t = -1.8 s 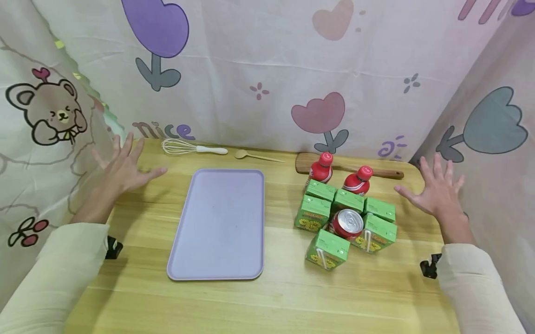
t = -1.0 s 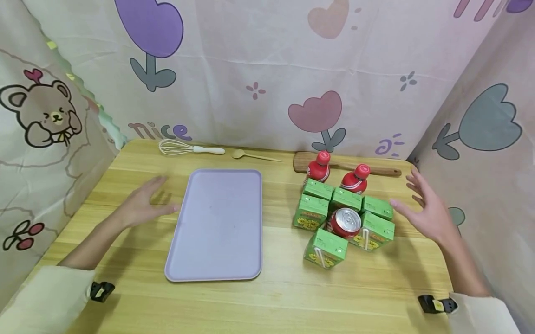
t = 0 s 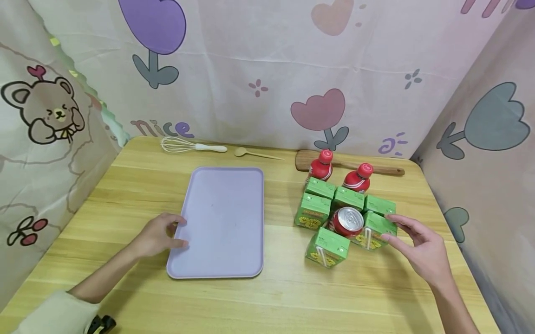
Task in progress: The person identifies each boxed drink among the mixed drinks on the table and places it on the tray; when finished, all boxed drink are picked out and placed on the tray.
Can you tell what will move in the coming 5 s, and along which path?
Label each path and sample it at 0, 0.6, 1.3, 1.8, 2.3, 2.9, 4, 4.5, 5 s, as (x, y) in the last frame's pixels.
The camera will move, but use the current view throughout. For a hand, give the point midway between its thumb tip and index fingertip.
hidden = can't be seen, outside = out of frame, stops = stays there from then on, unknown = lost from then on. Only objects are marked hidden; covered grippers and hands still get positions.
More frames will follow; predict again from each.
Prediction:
lavender plastic tray: (221, 221) (223, 221) (232, 222) stops
green drink carton: (375, 231) (375, 231) (375, 232) (377, 233) (391, 230) (405, 219) (312, 195) (271, 191) (238, 184)
right hand: (385, 229) (382, 231) (380, 231) (381, 229) (398, 225) (416, 213) (316, 185) (268, 181) (231, 173)

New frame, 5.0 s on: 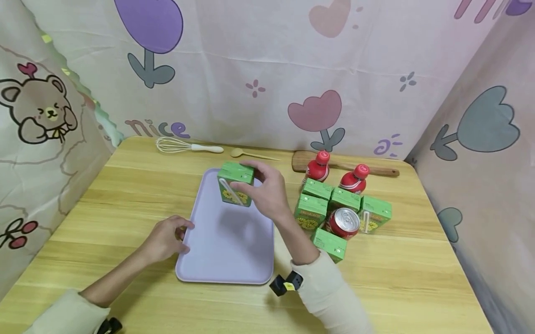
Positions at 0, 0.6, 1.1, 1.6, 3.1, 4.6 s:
green drink carton: (236, 185) (216, 172) stops
right hand: (229, 174) (207, 163) (209, 161) (210, 160) (236, 191) (324, 248)

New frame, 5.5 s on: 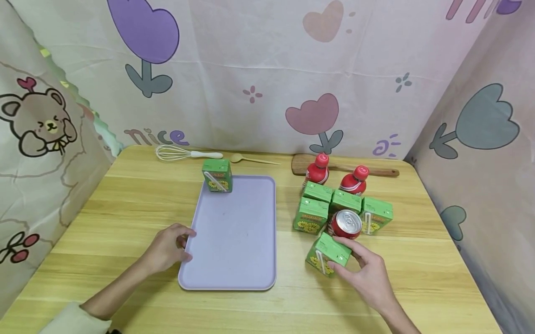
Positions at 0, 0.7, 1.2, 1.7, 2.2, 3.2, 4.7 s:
green drink carton: (328, 255) (325, 253) (310, 241) (280, 221) (262, 201) (244, 178) (246, 176)
right hand: (327, 255) (325, 253) (307, 238) (276, 216) (256, 192) (238, 169) (242, 165)

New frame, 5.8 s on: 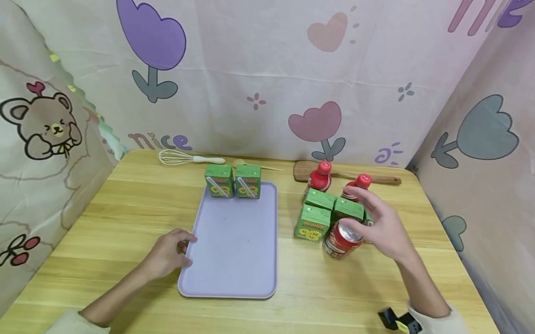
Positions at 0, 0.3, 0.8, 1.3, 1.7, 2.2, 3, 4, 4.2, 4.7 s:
green drink carton: (369, 223) (369, 223) (369, 223) (379, 223) (379, 224) (380, 222) (390, 217) (390, 199) (376, 194) (324, 190)
right hand: (339, 205) (369, 211) (377, 218) (377, 220) (376, 220) (378, 218) (397, 212) (400, 194) (385, 188) (328, 184)

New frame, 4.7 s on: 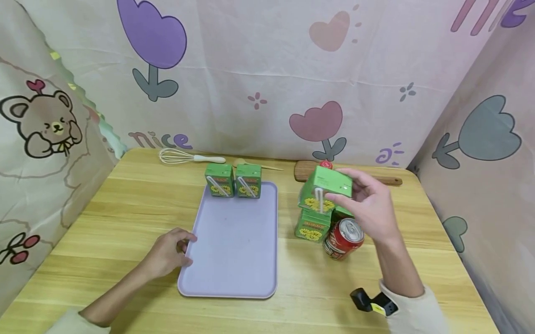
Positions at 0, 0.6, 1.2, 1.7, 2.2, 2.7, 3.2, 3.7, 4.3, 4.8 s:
green drink carton: (325, 191) (272, 194) (237, 195) (225, 199) (218, 199) stops
right hand: (329, 185) (268, 189) (230, 188) (218, 191) (211, 191) (208, 190) (227, 187) (275, 187) (340, 198) (352, 209)

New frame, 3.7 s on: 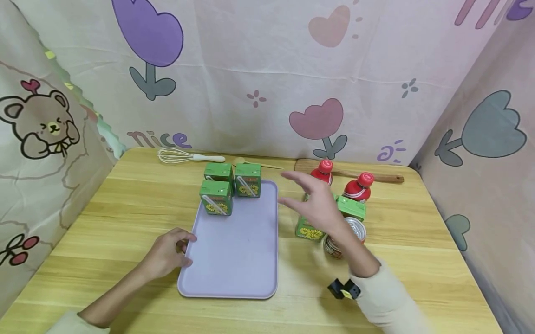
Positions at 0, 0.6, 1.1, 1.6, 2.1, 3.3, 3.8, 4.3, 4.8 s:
green drink carton: (352, 208) (352, 208) (352, 208) (351, 208) (356, 213) (362, 216) (368, 215) (374, 220) (381, 216)
right hand: (275, 187) (340, 198) (353, 208) (359, 214) (368, 217) (364, 219) (369, 220) (375, 219) (383, 212)

